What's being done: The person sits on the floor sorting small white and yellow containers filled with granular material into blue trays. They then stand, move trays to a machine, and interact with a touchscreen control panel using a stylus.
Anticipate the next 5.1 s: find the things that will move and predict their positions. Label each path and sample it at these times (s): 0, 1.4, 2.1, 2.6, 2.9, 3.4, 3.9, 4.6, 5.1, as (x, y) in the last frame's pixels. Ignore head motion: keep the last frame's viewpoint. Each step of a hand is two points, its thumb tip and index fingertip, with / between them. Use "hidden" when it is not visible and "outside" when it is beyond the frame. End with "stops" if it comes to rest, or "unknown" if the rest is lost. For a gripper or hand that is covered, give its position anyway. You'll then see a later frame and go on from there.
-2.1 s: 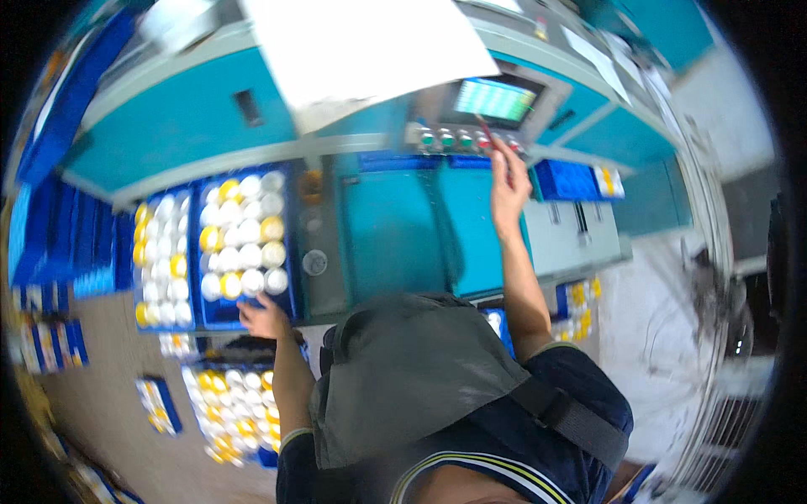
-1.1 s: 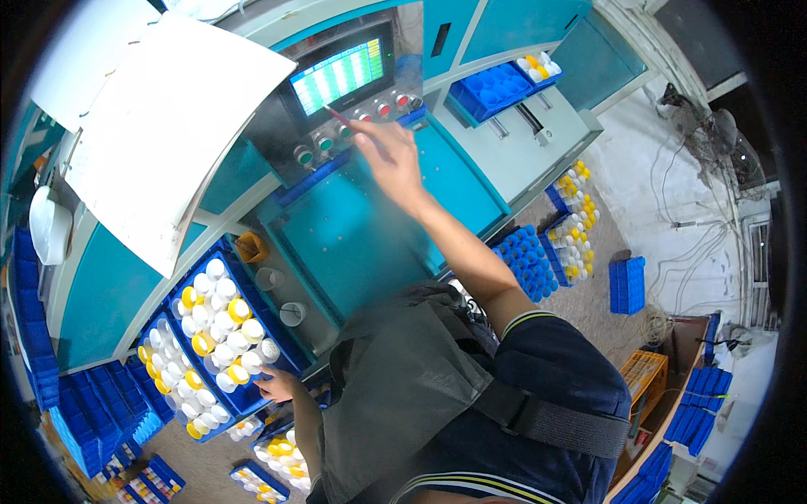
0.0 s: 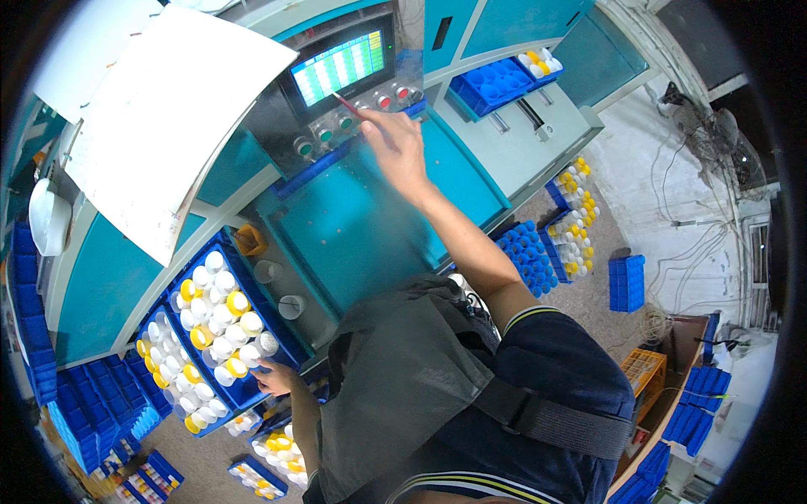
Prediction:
thin red stylus: (352, 108) (378, 96) (342, 141) (321, 170) (305, 212) (312, 288) (312, 316) (314, 263) (325, 270)
left hand: (258, 359)/(251, 370) (261, 357)/(253, 365) (267, 352)/(261, 362) (267, 347)/(259, 360) (267, 349)/(260, 362) (269, 347)/(262, 360) (265, 355)/(258, 368) stops
right hand: (364, 130)/(364, 114) (387, 115)/(388, 104) (409, 107)/(402, 97) (339, 172)/(331, 161) (320, 211)/(311, 202) (326, 286)/(320, 283) (319, 318)/(315, 313) (323, 286)/(305, 264) (333, 287)/(313, 265)

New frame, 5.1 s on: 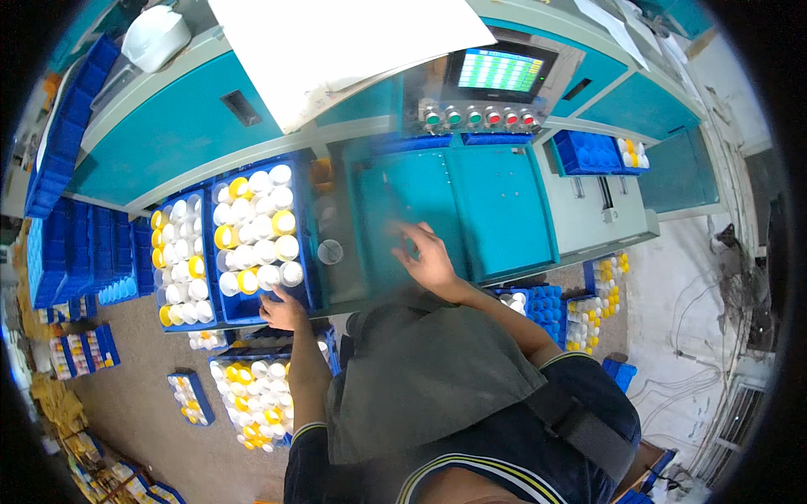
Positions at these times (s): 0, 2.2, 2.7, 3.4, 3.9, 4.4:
bunch of yellow and white cups: (171, 315) (171, 315) (171, 315) (171, 315) (176, 308) (158, 350)
left hand: (275, 286)/(262, 295) (287, 275)/(271, 285) (288, 277)/(273, 285) (265, 309)/(250, 316) (183, 309)/(179, 308) (172, 349)/(168, 351)

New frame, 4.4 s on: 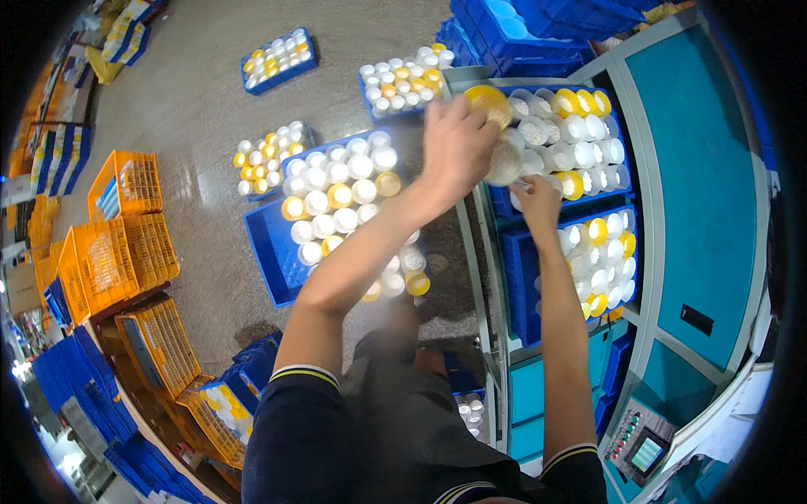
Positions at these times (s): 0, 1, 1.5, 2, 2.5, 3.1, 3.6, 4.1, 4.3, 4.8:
bunch of yellow and white cups: (494, 126) (214, 336) (199, 208) (270, 151) (292, 163) (292, 167) hidden hidden hidden hidden
pair of white cups: (522, 183) (323, 373) (264, 217) (276, 179) (269, 182) (263, 188) hidden hidden hidden hidden
left hand: (483, 144)/(484, 138) (210, 340)/(208, 340) (195, 214)/(196, 213) (264, 157)/(267, 154) (287, 164)/(288, 164) (235, 185)/(237, 181) (249, 281)/(245, 276) (376, 350)/(377, 337) (388, 340)/(386, 332) (491, 276)/(478, 261)
right hand: (512, 185)/(523, 181) (325, 379)/(332, 374) (264, 220)/(271, 221) (260, 188)/(270, 187) (254, 187)/(266, 185) (242, 221)/(255, 215) (324, 373)/(329, 370) unknown

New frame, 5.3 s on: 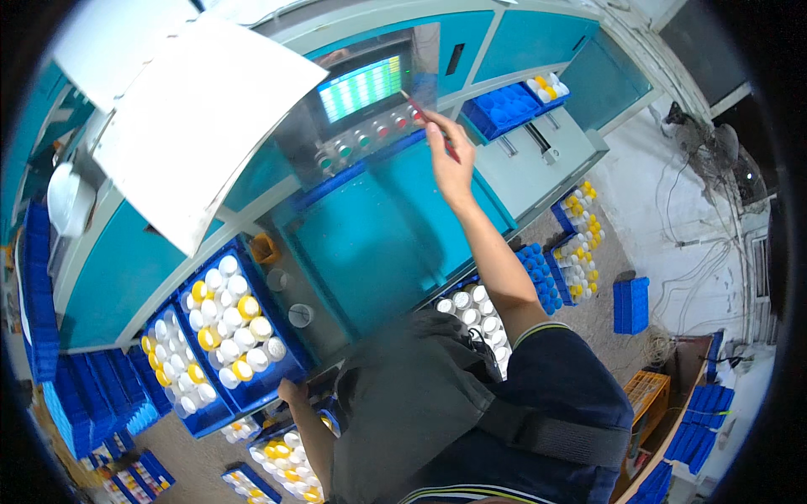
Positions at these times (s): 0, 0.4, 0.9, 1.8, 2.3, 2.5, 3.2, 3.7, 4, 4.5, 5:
thin red stylus: (422, 112) (414, 96) (394, 92) (407, 86) (400, 113) (394, 114) (360, 126) (381, 119) (358, 131) stops
right hand: (431, 127)/(428, 115) (419, 107)/(419, 98) (405, 105)/(400, 92) (413, 94)/(409, 82) (405, 125)/(405, 112) (395, 132)/(397, 120) (368, 142)/(365, 128) (385, 136)/(382, 124) (370, 149)/(367, 138) stops

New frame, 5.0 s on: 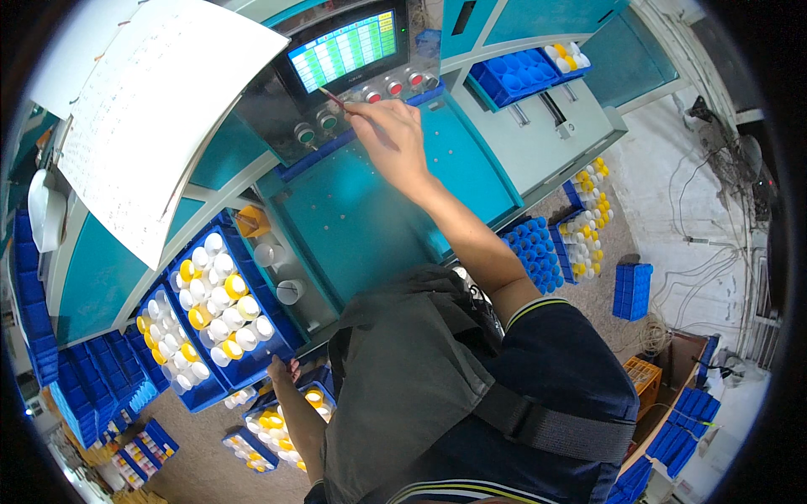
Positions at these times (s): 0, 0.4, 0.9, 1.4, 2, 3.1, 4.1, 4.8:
thin red stylus: (342, 105) (344, 104) (356, 100) (369, 92) (385, 84) (410, 55) (337, 105) (359, 61)
right hand: (356, 123)/(351, 109) (359, 121)/(354, 107) (368, 118)/(365, 103) (375, 109)/(376, 97) (392, 101)/(391, 88) (418, 69)/(415, 57) (351, 121)/(346, 110) (366, 77)/(363, 67)

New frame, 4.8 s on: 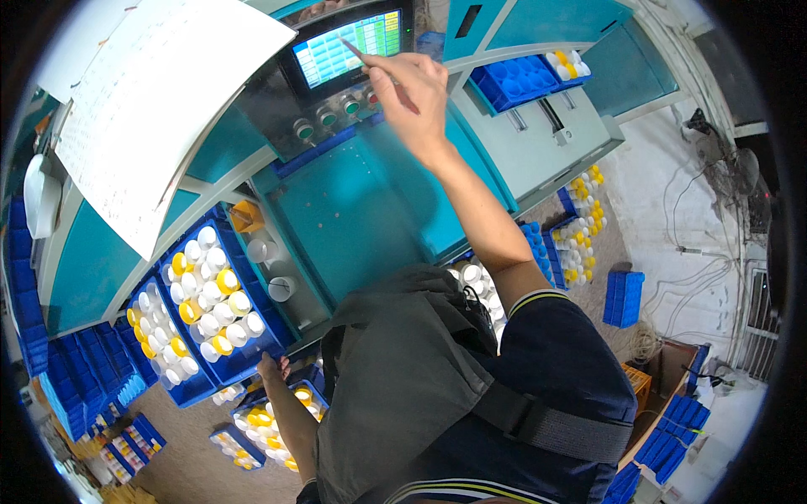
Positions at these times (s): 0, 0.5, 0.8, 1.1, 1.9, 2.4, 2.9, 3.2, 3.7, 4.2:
thin red stylus: (363, 58) (364, 76) (376, 76) (378, 74) (364, 85) (388, 53) (383, 72) (383, 57) (389, 74) (374, 85)
right hand: (370, 74)/(367, 64) (377, 90)/(369, 78) (384, 87)/(379, 75) (387, 89)/(382, 76) (378, 99)/(373, 87) (398, 70)/(392, 58) (390, 82)/(386, 71) (395, 72)/(389, 59) (402, 87)/(396, 75) (390, 96)/(385, 87)

